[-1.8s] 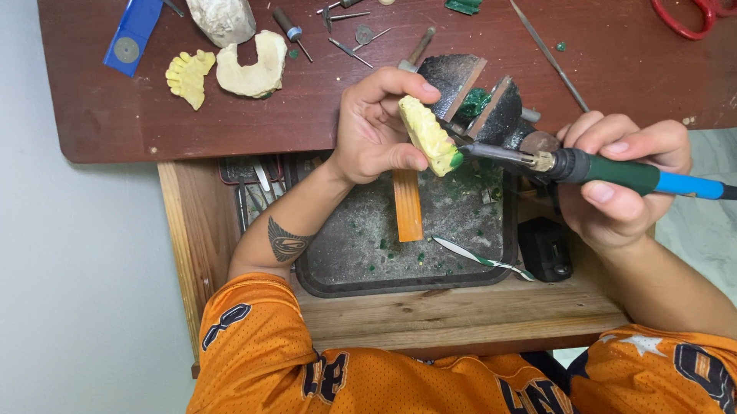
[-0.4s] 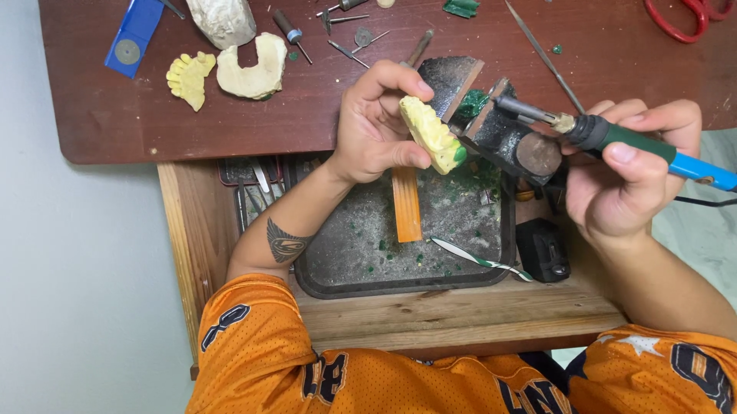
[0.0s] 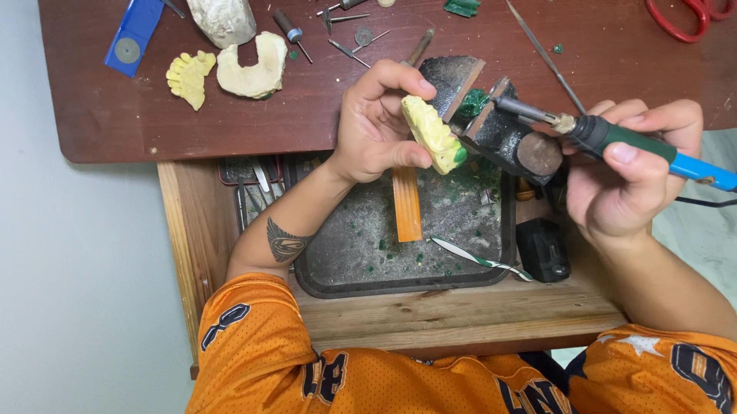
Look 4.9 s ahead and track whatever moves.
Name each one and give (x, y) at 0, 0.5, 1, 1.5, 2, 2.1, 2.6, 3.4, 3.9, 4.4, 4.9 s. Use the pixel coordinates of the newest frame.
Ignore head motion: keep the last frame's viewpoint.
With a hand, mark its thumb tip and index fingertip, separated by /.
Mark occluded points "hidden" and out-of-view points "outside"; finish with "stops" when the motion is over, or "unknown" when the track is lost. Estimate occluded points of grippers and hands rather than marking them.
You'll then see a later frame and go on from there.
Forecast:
blue and green soldering iron: (614, 140) (612, 139) (595, 172) (595, 172) (597, 171) stops
right hand: (618, 148)/(646, 125) (618, 147)/(642, 127) (583, 192)/(615, 160) (582, 190)/(616, 161) (584, 188)/(622, 157) (582, 190)/(621, 158) (581, 191)/(619, 160) (586, 186)/(621, 156) stops

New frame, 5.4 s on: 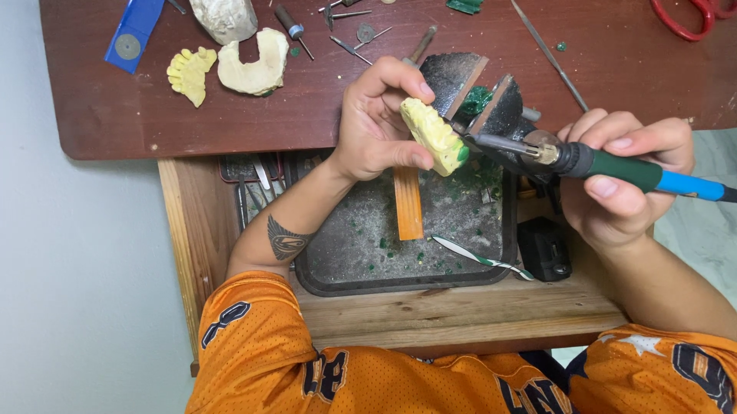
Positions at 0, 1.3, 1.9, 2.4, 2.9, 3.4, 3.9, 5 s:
blue and green soldering iron: (603, 164) (616, 138) (608, 168) (597, 172) stops
left hand: (432, 166)/(420, 94) (429, 160)/(426, 86) (426, 158)/(427, 82) (425, 160)/(425, 82) (424, 160)/(425, 82) (426, 157)/(429, 80) stops
right hand: (592, 182)/(626, 150) (620, 149)/(645, 126) (601, 183)/(632, 151) (584, 190)/(619, 157) stops

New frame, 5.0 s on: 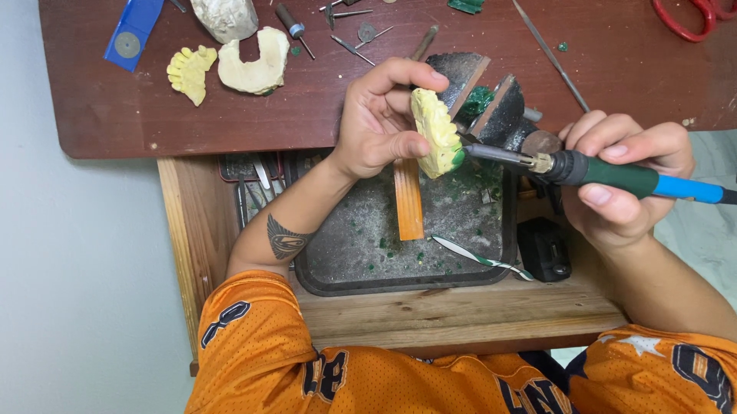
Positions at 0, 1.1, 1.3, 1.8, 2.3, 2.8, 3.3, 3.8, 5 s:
blue and green soldering iron: (598, 173) (624, 144) (622, 142) (622, 143) (601, 177) (599, 173) (602, 173) (602, 173) (622, 143)
right hand: (584, 190)/(620, 159) (629, 153)/(651, 127) (624, 153)/(648, 127) (626, 154)/(648, 128) (590, 192)/(624, 161) (588, 189)/(620, 159) (592, 191)/(624, 160) (593, 190)/(624, 159) (625, 152)/(647, 126)

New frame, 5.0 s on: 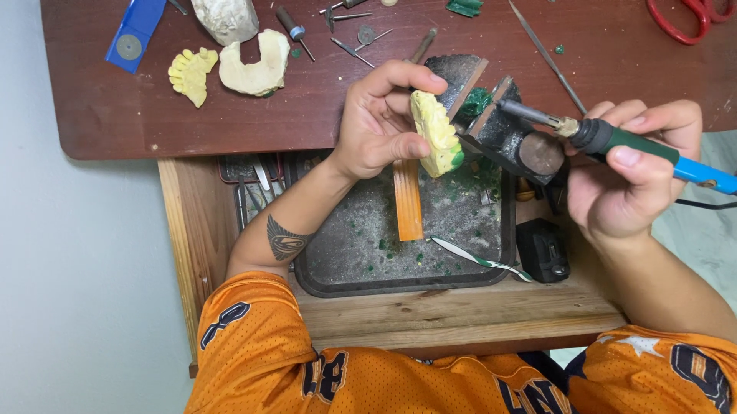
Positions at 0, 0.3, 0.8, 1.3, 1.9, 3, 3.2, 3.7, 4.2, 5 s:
yellow dental cast with green wax teeth: (436, 133) (438, 133) (437, 133) (436, 133) (436, 134) (435, 134) (435, 134) (435, 134) (435, 136) (421, 181)
blue and green soldering iron: (618, 143) (617, 141) (618, 143) (597, 173) (593, 172) (598, 169) (597, 171) (598, 169) (605, 165) (622, 150)
left hand: (428, 154)/(434, 83) (428, 155)/(434, 81) (429, 154)/(434, 81) (429, 155)/(433, 83) (429, 155)/(433, 82) (427, 156)/(433, 83) (428, 156)/(434, 82) (427, 156)/(433, 83) (427, 158)/(433, 85) (440, 223)/(438, 233)
right hand: (621, 151)/(643, 126) (621, 152)/(643, 126) (621, 153)/(644, 127) (586, 189)/(617, 158) (585, 188)/(613, 158) (589, 186)/(620, 155) (588, 188)/(619, 155) (588, 186)/(618, 154) (596, 184)/(624, 150) (615, 169)/(630, 134)

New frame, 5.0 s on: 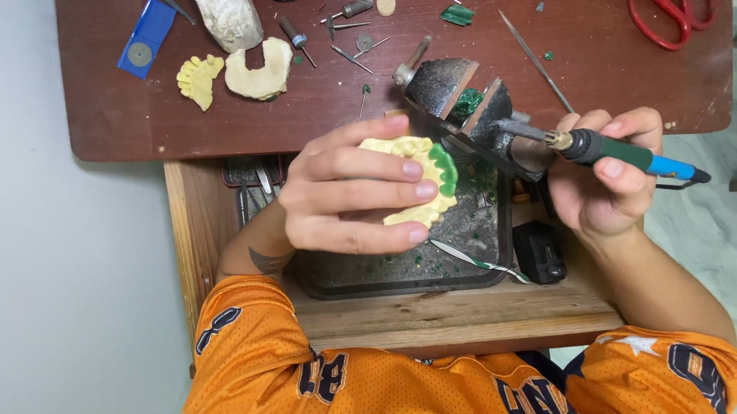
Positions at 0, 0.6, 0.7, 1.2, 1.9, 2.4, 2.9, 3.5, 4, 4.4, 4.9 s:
yellow dental cast with green wax teeth: (412, 182) (415, 185) (415, 188) (413, 188) (409, 156) (419, 140) (422, 137) stops
blue and green soldering iron: (608, 151) (601, 149) (601, 149) (600, 153) (600, 146) (588, 144) (586, 144) (589, 145) (590, 144) (591, 145) (595, 163)
left hand: (432, 222)/(429, 231) (431, 219)/(421, 221) (428, 222)/(419, 222) (431, 218)/(418, 228) (405, 183)/(395, 127) (411, 162)/(408, 107) (416, 156)/(412, 100) stops
right hand: (602, 169)/(615, 135) (595, 168)/(609, 133) (595, 168)/(606, 134) (596, 170)/(607, 137) (589, 164)/(619, 134) (580, 159)/(609, 137) (575, 161)/(609, 137) (579, 161)/(611, 135) (581, 161)/(613, 135) (581, 161)/(613, 135) (584, 178)/(613, 148)

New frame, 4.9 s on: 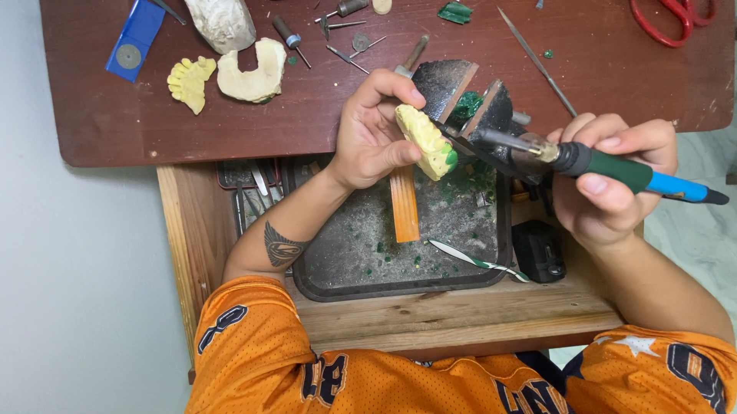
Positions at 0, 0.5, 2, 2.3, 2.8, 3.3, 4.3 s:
blue and green soldering iron: (598, 164) (580, 172) (576, 174) (579, 173) (603, 149) (598, 148) (594, 143)
right hand: (586, 180)/(616, 149) (566, 193)/(599, 160) (564, 193)/(595, 163) (568, 192)/(597, 162) (598, 163)/(623, 134) (594, 160)/(620, 136) (587, 159)/(615, 133)

